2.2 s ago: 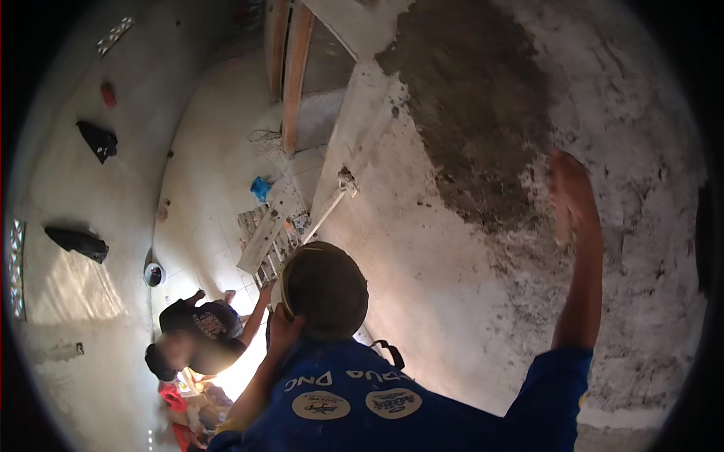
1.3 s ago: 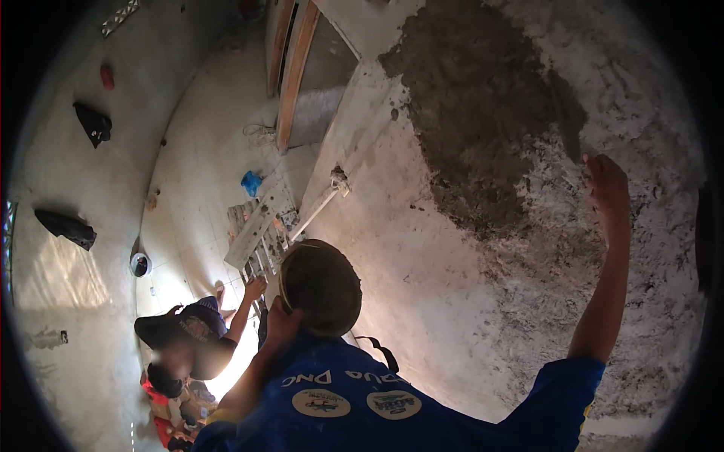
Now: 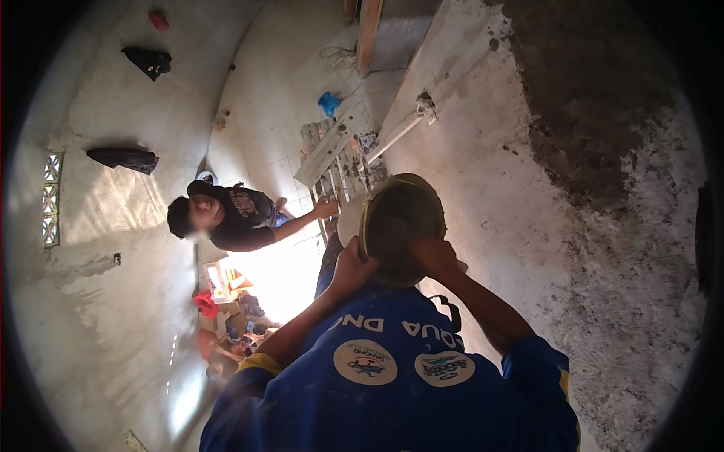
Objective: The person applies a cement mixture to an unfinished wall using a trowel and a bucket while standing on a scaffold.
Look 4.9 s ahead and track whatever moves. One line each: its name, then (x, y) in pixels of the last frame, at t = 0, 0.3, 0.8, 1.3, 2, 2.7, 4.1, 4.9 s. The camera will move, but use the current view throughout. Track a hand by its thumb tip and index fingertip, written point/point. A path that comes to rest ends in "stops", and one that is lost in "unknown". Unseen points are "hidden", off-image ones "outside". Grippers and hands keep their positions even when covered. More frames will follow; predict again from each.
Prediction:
pale bucket of cement mix: (396, 228) (396, 217) (379, 213) (387, 214) (397, 219) (383, 214) (379, 214) (388, 221)
wooden-handled trowel: (409, 243) (423, 236) (600, 0) (444, 210) (436, 233) (583, 145) (651, 129) (649, 203)
left hand: (375, 259)/(363, 245) (370, 241)/(362, 222) (358, 237)/(348, 227) (361, 241)/(350, 231) (368, 244)/(361, 233) (357, 239)/(351, 232) (355, 239)/(346, 231) (359, 243)/(352, 223)
right hand: (417, 250)/(421, 252) (440, 251)/(451, 255) (623, 36)/(617, 46) (456, 223)/(460, 222) (463, 252)/(464, 254) (587, 160)/(584, 174) (657, 145)/(650, 153) (647, 220)/(639, 236)

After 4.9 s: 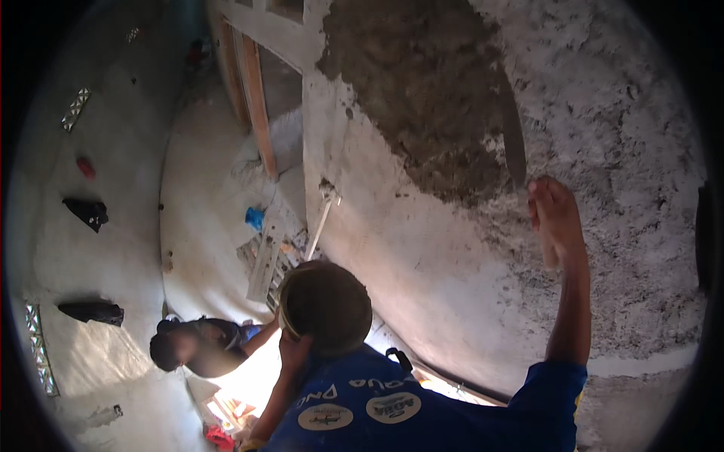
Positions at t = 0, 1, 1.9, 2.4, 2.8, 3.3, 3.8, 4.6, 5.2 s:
pale bucket of cement mix: (326, 307) (337, 311) (332, 305) (350, 307) (344, 303) (333, 306) (351, 320) (383, 336) (400, 354)
wooden-handled trowel: (518, 164) (367, 326) (402, 287) (536, 157) (568, 111) (559, 160) (401, 417) (422, 332) (408, 372)
left hand: (310, 334)/(299, 320) (319, 340)/(310, 327) (310, 331)/(300, 324) (329, 329)/(321, 327) (325, 326)/(315, 323) (315, 330)/(304, 324) (317, 338)/(309, 329) (358, 357)/(352, 342) (379, 386)/(370, 378)
right hand: (524, 179)/(527, 196) (387, 334)/(395, 331) (422, 303)/(422, 304) (558, 175)/(560, 187) (595, 136)/(604, 144) (560, 198)/(554, 210) (398, 424)/(399, 429) (425, 346)/(428, 345) (423, 381)/(427, 378)

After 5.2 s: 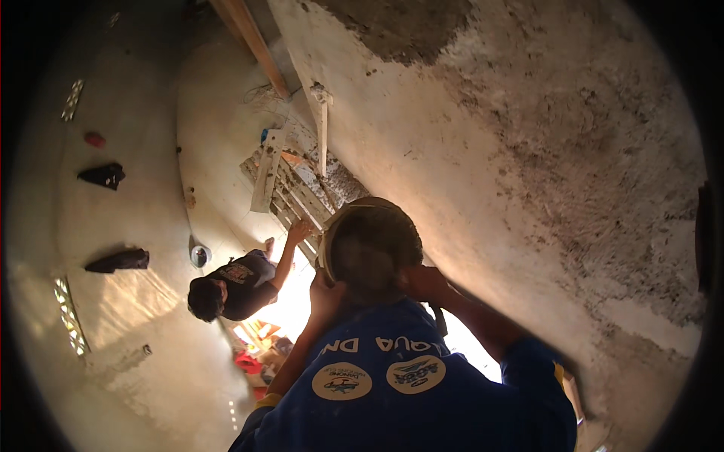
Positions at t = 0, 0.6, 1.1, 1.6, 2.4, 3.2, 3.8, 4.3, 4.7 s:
pale bucket of cement mix: (370, 246) (354, 250) (355, 253) (354, 247) (358, 261) (351, 255) (356, 254) (354, 244) (365, 253)
wooden-handled trowel: (382, 271) (452, 122) (453, 106) (501, 110) (407, 226) (372, 267) (454, 85) (515, 99) (509, 103)
right hand: (400, 284)/(407, 280) (488, 162)/(487, 169) (473, 118)/(478, 129) (523, 149)/(532, 145) (432, 231)/(437, 224) (414, 277)/(420, 275) (468, 96)/(472, 110) (550, 136)/(562, 134) (528, 122)/(526, 139)

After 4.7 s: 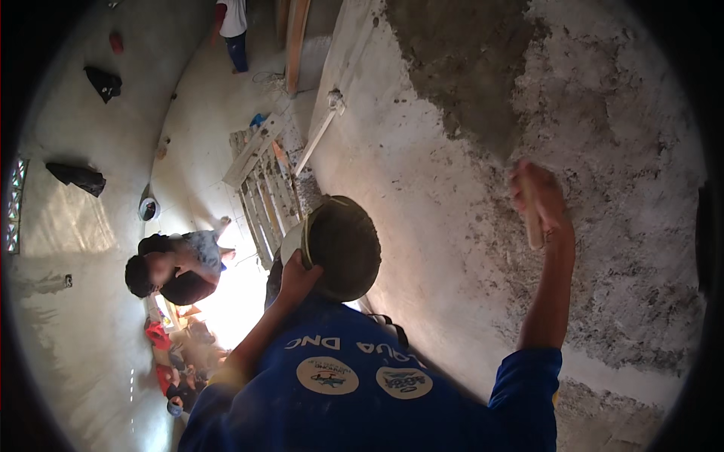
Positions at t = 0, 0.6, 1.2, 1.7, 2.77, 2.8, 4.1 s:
pale bucket of cement mix: (336, 249) (343, 263) (323, 243) (322, 241) (338, 244) (337, 244) (325, 244)
wooden-handled trowel: (511, 156) (369, 289) (352, 260) (464, 196) (561, 158) (561, 152) (437, 138)
left hand: (316, 268)/(306, 260) (329, 288)/(317, 278) (297, 272)/(293, 263) (298, 265)/(291, 258) (311, 266)/(301, 259) (312, 266)/(303, 259) (303, 272)/(295, 264)
right hand: (520, 173)/(515, 185) (377, 300)/(382, 298) (387, 286)/(388, 280) (483, 216)/(479, 219) (541, 178)/(539, 183) (544, 181)/(540, 185) (485, 178)/(476, 186)

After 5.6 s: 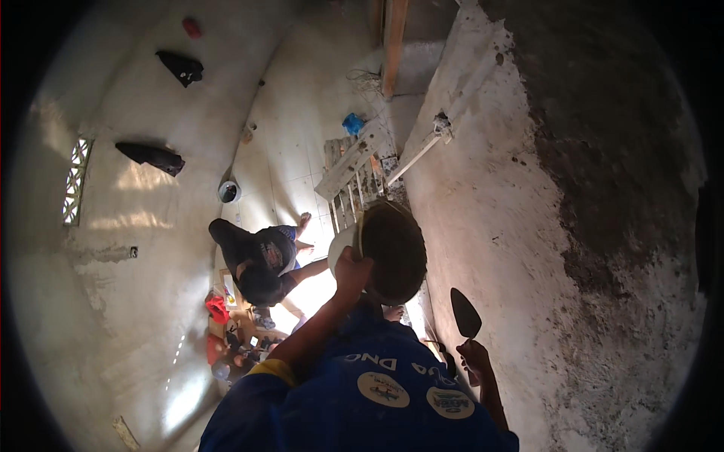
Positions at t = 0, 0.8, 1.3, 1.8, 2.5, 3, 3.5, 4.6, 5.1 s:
pale bucket of cement mix: (385, 253) (340, 176) (406, 122) (446, 107) (468, 141) (454, 135) (487, 136) (457, 107) (478, 107)
wooden-handled trowel: (467, 321) (442, 253) (418, 136) (417, 150) (598, 192) (602, 166) (445, 162) (672, 209) (427, 145)
left hand: (368, 260)/(360, 260) (309, 178)/(302, 180) (382, 113)/(376, 112) (433, 86)/(429, 80) (457, 108)/(460, 106) (452, 105)/(452, 101) (499, 121)/(496, 113) (452, 82)/(456, 81) (491, 95)/(487, 89)
right hand: (458, 349)/(463, 352) (432, 279)/(440, 283) (419, 156)/(423, 152) (401, 151)/(400, 157) (544, 173)/(541, 168) (547, 155)/(558, 164) (411, 156)/(412, 162) (614, 131)/(628, 158) (405, 147)/(408, 148)

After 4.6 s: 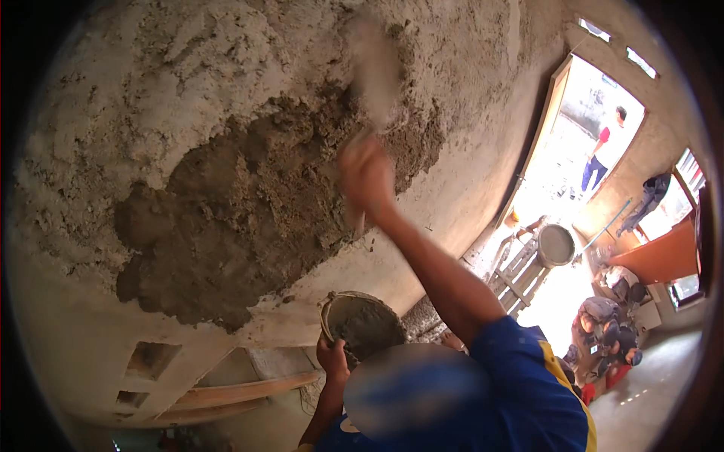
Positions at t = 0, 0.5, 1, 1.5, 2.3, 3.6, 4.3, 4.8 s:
pale bucket of cement mix: (362, 325) (372, 313) (381, 288) (369, 332) (383, 306) (335, 339) (340, 366) (347, 359)
wooden-handled trowel: (373, 99) (409, 332) (382, 317) (507, 126) (410, 316) (288, 234) (289, 72) (283, 1)
left hand: (342, 340)/(335, 336) (352, 306)/(345, 311) (345, 285)/(343, 296) (347, 336)/(341, 335) (366, 296)/(356, 300) (303, 349)/(303, 353) (315, 377)/(314, 382) (321, 372)/(321, 384)
right hand: (343, 188)/(356, 165) (423, 348)/(421, 344) (396, 334)/(395, 345) (398, 170)/(406, 153) (421, 341)/(422, 339) (314, 275)/(312, 263) (270, 61)/(269, 67) outside

